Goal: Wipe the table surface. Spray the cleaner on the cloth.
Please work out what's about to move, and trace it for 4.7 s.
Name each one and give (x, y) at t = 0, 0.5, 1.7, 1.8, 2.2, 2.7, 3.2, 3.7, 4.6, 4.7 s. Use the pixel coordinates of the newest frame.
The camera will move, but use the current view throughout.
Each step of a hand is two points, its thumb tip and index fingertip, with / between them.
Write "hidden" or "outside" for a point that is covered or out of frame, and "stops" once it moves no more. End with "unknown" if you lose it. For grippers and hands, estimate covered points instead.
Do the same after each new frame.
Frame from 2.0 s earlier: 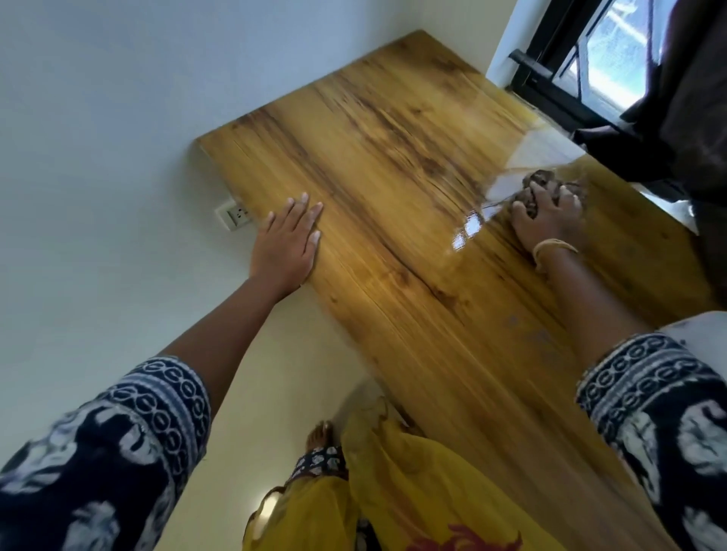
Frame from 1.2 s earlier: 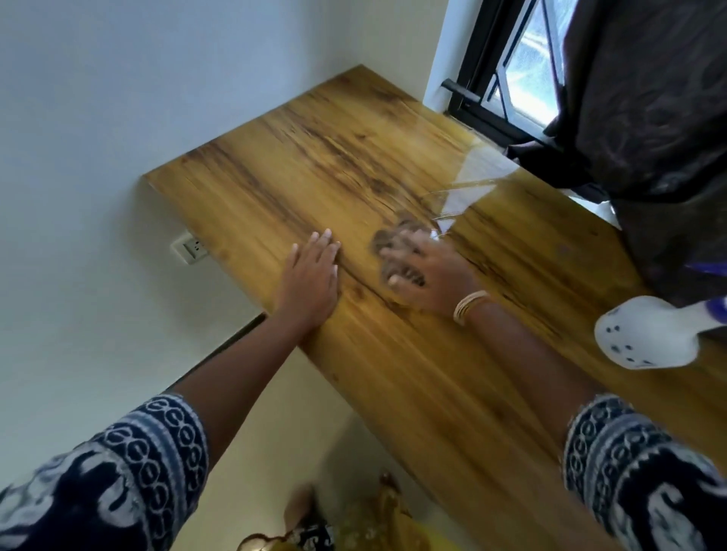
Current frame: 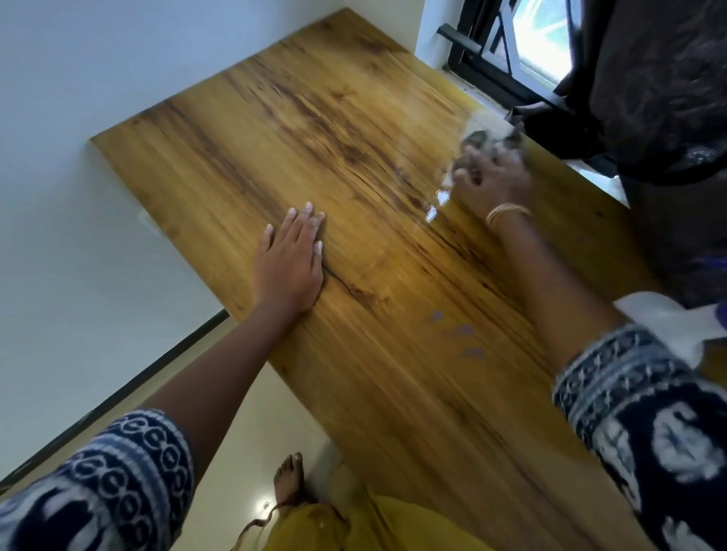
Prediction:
brown checkered cloth: (486, 151) (402, 320) (404, 289) (339, 319) (502, 223) (377, 234) (383, 255) (328, 366) (677, 443) (726, 464)
left hand: (314, 242)/(315, 213) (317, 249)/(318, 219) (296, 296)/(310, 273) (289, 295)/(305, 273) (280, 287)/(300, 262) (280, 287)/(298, 265) (271, 302)/(285, 273) (268, 311)/(279, 280) (574, 353)/(576, 315) (639, 358)/(628, 299)
right hand: (452, 180)/(462, 156) (407, 364)/(393, 323) (371, 315)/(390, 282) (324, 362)/(324, 322) (467, 237)/(487, 215) (369, 264)/(368, 232) (360, 293)/(365, 259) (326, 405)/(316, 369) outside/(675, 387) outside/(704, 395)

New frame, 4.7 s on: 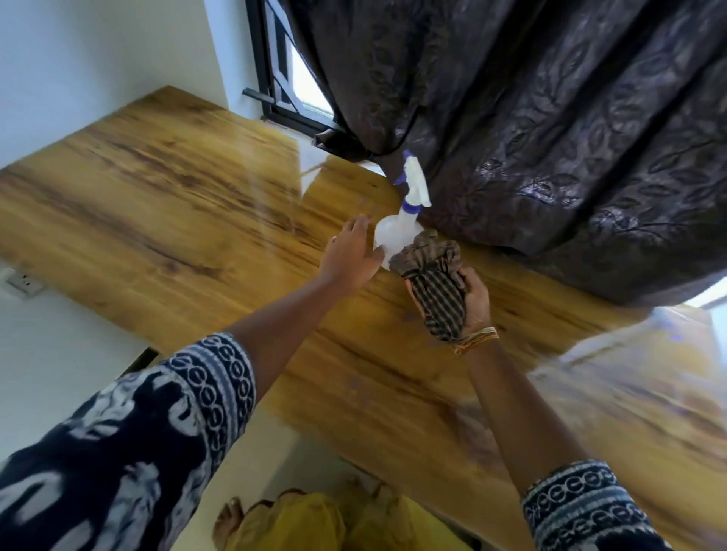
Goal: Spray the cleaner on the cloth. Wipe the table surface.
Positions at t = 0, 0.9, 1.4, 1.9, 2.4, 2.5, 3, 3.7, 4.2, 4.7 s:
brown checkered cloth: (433, 284) (425, 241) (332, 242) (314, 242) (309, 240) (307, 238) (293, 229) (231, 179) (228, 196) (274, 229)
white spray bottle with blue trigger: (404, 223) (344, 267) (236, 308) (222, 308) (213, 305) (211, 305) (193, 284) (139, 159) (143, 161) (145, 164)
left hand: (382, 247)/(370, 217) (374, 228)/(382, 235) (294, 256)/(289, 277) (267, 260)/(272, 272) (252, 266)/(266, 267) (250, 267)/(264, 270) (223, 245)/(244, 246) (148, 121)/(160, 125) (156, 144)/(149, 137) (199, 212)/(184, 201)
right hand: (450, 260)/(422, 256) (437, 222)/(411, 218) (343, 218)/(317, 221) (321, 217)/(299, 219) (316, 213)/(293, 216) (315, 212)/(291, 213) (300, 204)/(279, 210) (229, 152)/(222, 161) (238, 175)/(215, 175) (285, 205)/(265, 207)

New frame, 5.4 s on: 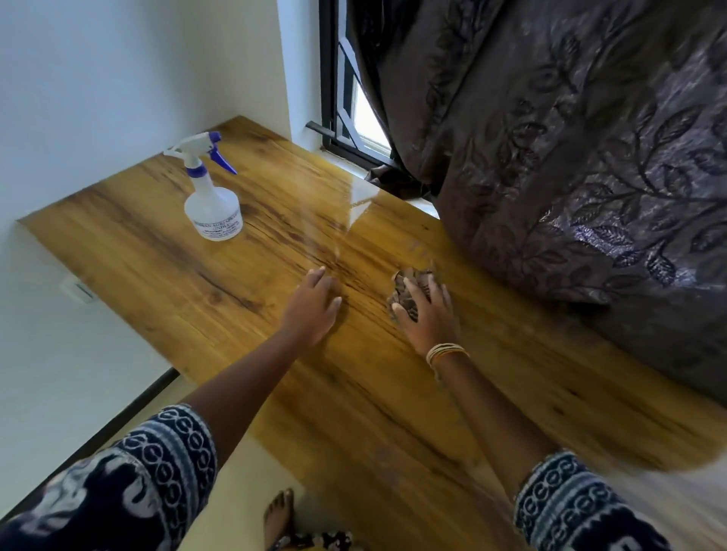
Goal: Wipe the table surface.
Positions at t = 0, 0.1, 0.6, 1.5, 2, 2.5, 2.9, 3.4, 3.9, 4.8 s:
brown checkered cloth: (410, 292) (406, 291) (441, 230) (350, 270) (358, 250) (467, 237) (367, 356) (439, 260) (381, 297) (361, 269)
left hand: (339, 298)/(335, 280) (338, 299)/(333, 276) (337, 296)/(334, 272) (335, 295)/(332, 276) (334, 294)/(333, 276) (333, 294)/(334, 276) (333, 294)/(334, 277) (333, 294)/(334, 277) (215, 360)/(224, 333) (203, 369)/(213, 338)
right hand: (396, 307)/(406, 282) (381, 313)/(389, 290) (435, 242)/(438, 228) (356, 286)/(343, 266) (356, 271)/(346, 251) (458, 250)/(461, 232) (383, 384)/(361, 362) (422, 274)/(430, 255) (388, 316)/(385, 291) (339, 284)/(352, 268)

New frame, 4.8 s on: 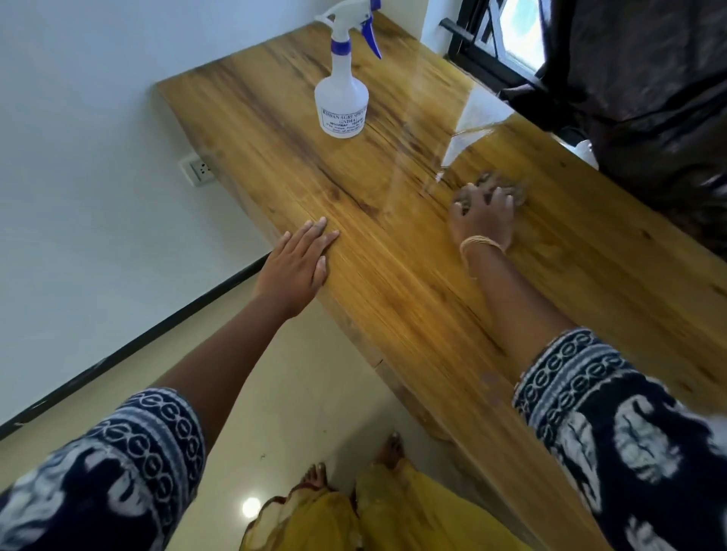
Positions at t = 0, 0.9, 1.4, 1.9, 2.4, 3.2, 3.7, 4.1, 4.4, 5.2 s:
brown checkered cloth: (486, 193) (408, 265) (511, 253) (535, 326) (445, 395) (490, 378) (643, 232) (570, 289) (660, 217) outside
left hand: (322, 258)/(330, 232) (328, 271)/(327, 236) (350, 310)/(351, 268) (384, 336)/(383, 289) (398, 342)/(401, 301) (467, 300)/(484, 266) (527, 268)/(538, 241) (537, 255)/(547, 228) (537, 253)/(548, 228) (564, 282)/(569, 257)
right hand: (460, 206)/(473, 192) (392, 307)/(390, 277) (479, 268)/(497, 243) (533, 348)/(540, 316) (443, 445)/(429, 400) (503, 425)/(476, 386) (617, 255)/(625, 227) (585, 323)/(560, 286) (645, 232)/(650, 207) (719, 305)/(724, 280)

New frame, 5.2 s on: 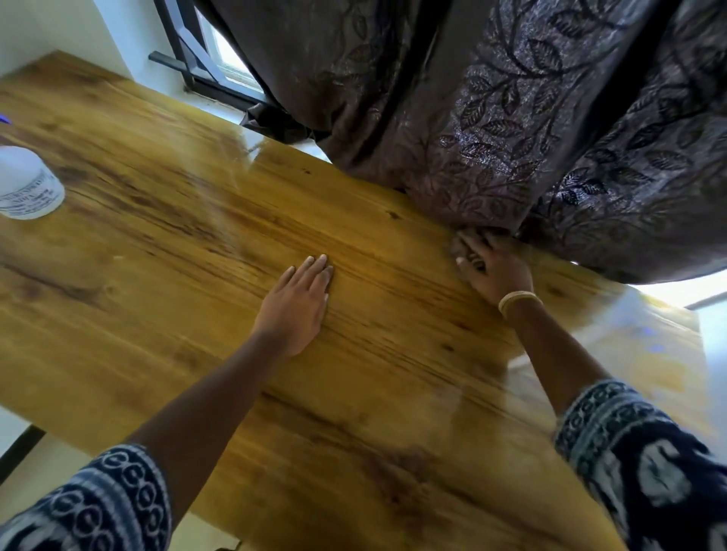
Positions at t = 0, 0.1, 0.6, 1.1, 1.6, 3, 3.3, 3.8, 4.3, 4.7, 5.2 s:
brown checkered cloth: (471, 249) (477, 245) (445, 261) (464, 243) (543, 264) (445, 315) (383, 347) (466, 385) (307, 514) (465, 433) (459, 462)
left hand: (324, 292)/(326, 264) (342, 296)/(343, 268) (381, 278)/(380, 256) (383, 274)/(383, 252) (378, 275)/(384, 252) (240, 421)/(252, 379) (227, 441)/(240, 396) (224, 447)/(239, 397) (233, 442)/(236, 396) (235, 443)/(236, 397) (338, 470)/(343, 427)
right hand: (458, 260)/(462, 233) (456, 257)/(466, 233) (445, 285)/(436, 252) (438, 272)/(444, 243) (515, 283)/(532, 259) (432, 339)/(433, 305) (348, 388)/(358, 349) (446, 409)/(458, 372) outside/(308, 501) (421, 454)/(438, 411) (451, 501)/(454, 452)

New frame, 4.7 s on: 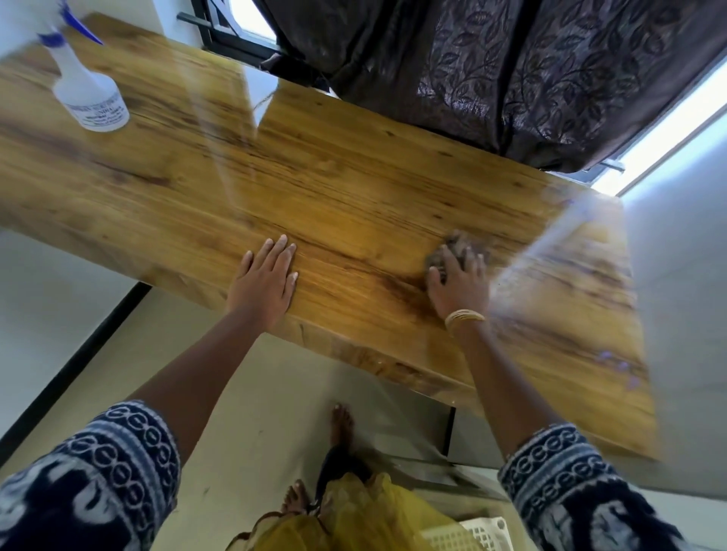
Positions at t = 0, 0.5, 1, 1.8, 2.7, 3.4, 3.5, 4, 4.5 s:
brown checkered cloth: (453, 257) (451, 278) (404, 314) (444, 326) (525, 279) (566, 220) (583, 222) (504, 166) (525, 166)
left hand: (289, 272)/(286, 246) (366, 286)/(366, 263) (366, 289)/(370, 266) (385, 297)/(383, 271) (390, 293)/(387, 269) (437, 209)/(435, 192) (444, 202)/(442, 186) (448, 179)/(445, 166) (448, 179)/(445, 166)
right hand: (424, 273)/(433, 250) (446, 303)/(446, 275) (402, 347)/(397, 315) (450, 352)/(446, 320) (501, 294)/(517, 276) (545, 229)/(560, 219) (557, 226)/(577, 223) (504, 182)/(510, 162) (503, 170)/(520, 163)

